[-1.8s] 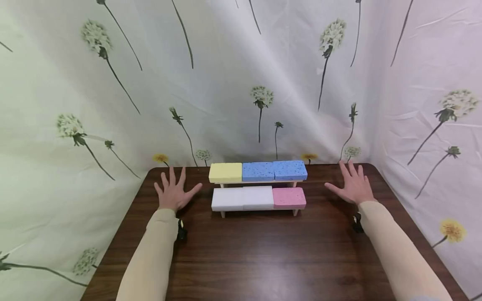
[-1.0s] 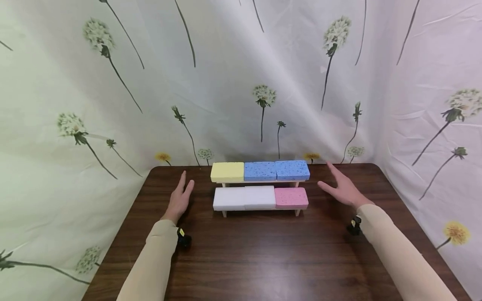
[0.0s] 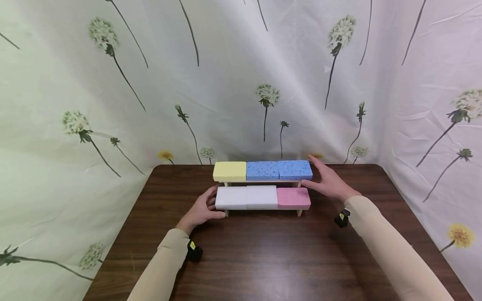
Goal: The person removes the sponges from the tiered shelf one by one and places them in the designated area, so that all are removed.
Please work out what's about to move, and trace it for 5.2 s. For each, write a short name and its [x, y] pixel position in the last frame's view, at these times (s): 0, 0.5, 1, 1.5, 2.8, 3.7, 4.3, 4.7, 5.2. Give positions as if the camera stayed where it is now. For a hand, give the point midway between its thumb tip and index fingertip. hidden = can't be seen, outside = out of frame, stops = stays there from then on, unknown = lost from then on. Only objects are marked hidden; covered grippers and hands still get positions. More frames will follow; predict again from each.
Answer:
blue sponge: [295, 170] [295, 170] [295, 170] [302, 169] [323, 169] [327, 175] [323, 186] [320, 191] [319, 191]
right hand: [294, 168] [292, 168] [292, 169] [298, 169] [320, 168] [324, 175] [319, 184] [316, 188] [315, 189]

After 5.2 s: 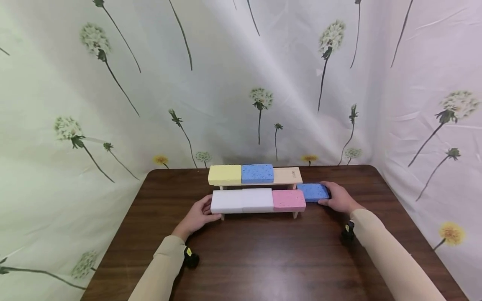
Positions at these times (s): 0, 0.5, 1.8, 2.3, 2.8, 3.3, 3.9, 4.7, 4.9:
right hand: [310, 190] [309, 190] [290, 173] [276, 174] [265, 173] [261, 172] [257, 173] [261, 173] [263, 172]

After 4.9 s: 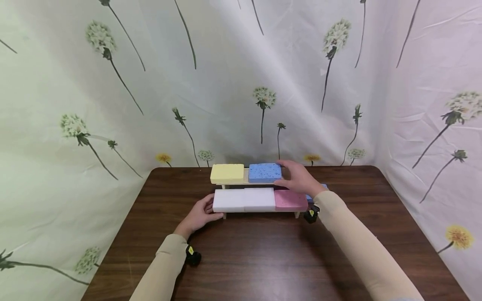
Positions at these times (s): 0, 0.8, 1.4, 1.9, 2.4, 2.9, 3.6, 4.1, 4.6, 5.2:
blue sponge: [265, 172] [275, 172] [283, 172] [289, 173] [295, 172] [300, 173] [308, 173] [312, 173] [318, 173] [324, 175]
right hand: [265, 172] [275, 171] [283, 172] [289, 173] [295, 172] unknown

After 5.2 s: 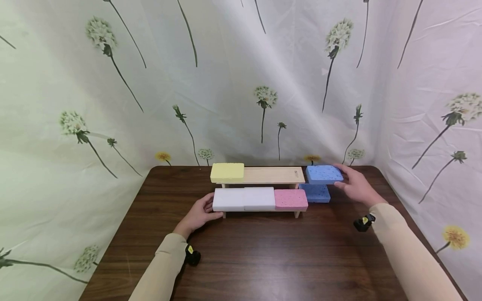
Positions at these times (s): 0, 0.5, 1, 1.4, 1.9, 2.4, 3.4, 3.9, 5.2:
blue sponge: [325, 175] [332, 178] [336, 181] [340, 181] [344, 184] [347, 187] [346, 192] stops
right hand: [325, 173] [331, 176] [336, 179] [339, 180] [344, 182] [346, 185] [345, 191] [345, 193] [340, 187]

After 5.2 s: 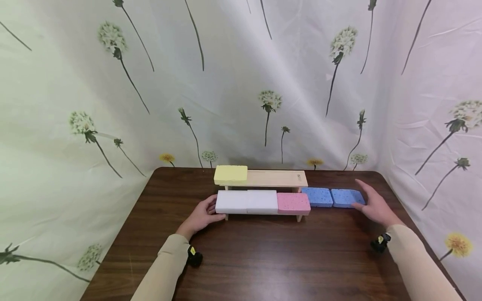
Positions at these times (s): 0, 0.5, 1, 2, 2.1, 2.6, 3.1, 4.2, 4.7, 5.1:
right hand: [343, 191] [325, 184] [307, 178] [269, 174] [266, 174] [252, 172] [244, 172] [234, 174] stops

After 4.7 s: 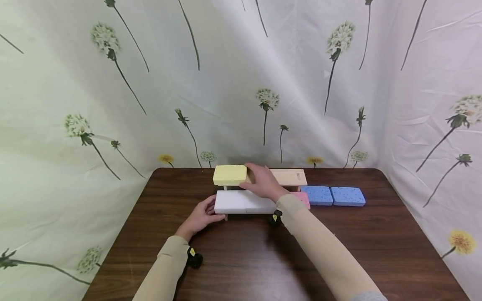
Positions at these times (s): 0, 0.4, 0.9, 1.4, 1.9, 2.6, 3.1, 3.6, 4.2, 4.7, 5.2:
yellow sponge: [230, 175] [232, 176] [239, 175] [246, 177] [255, 178] [270, 177] [280, 179] [289, 180] [300, 183] [313, 185] [322, 187]
right hand: [233, 174] [235, 174] [242, 174] [248, 175] [258, 176] [272, 177] [282, 179] [292, 180] [303, 182] [315, 186] [323, 189]

